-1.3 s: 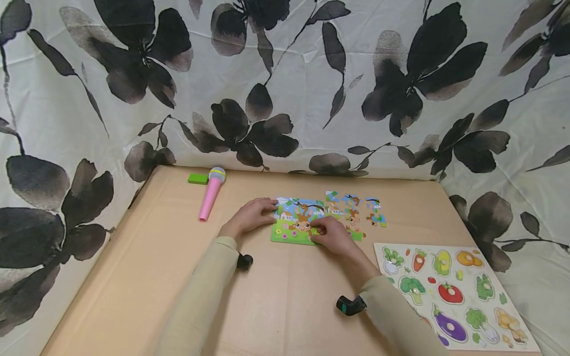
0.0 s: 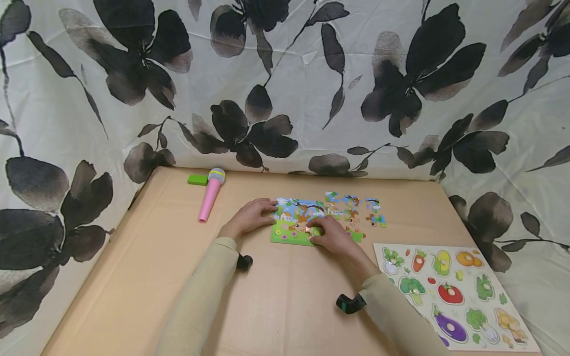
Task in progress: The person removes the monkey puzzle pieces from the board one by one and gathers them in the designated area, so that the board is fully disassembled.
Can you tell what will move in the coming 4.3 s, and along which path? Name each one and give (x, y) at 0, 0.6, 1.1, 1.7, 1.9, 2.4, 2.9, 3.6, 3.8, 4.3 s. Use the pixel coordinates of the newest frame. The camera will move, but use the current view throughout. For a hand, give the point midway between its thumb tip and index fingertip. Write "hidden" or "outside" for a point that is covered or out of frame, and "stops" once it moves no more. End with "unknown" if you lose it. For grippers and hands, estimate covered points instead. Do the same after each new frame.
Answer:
green corner jigsaw piece: (314, 232) (315, 232) (315, 232) (315, 231) (319, 231) (345, 228) (374, 231) (378, 235) stops
right hand: (307, 235) (306, 234) (306, 234) (308, 235) (311, 232) (342, 225) (376, 227) (381, 230) stops

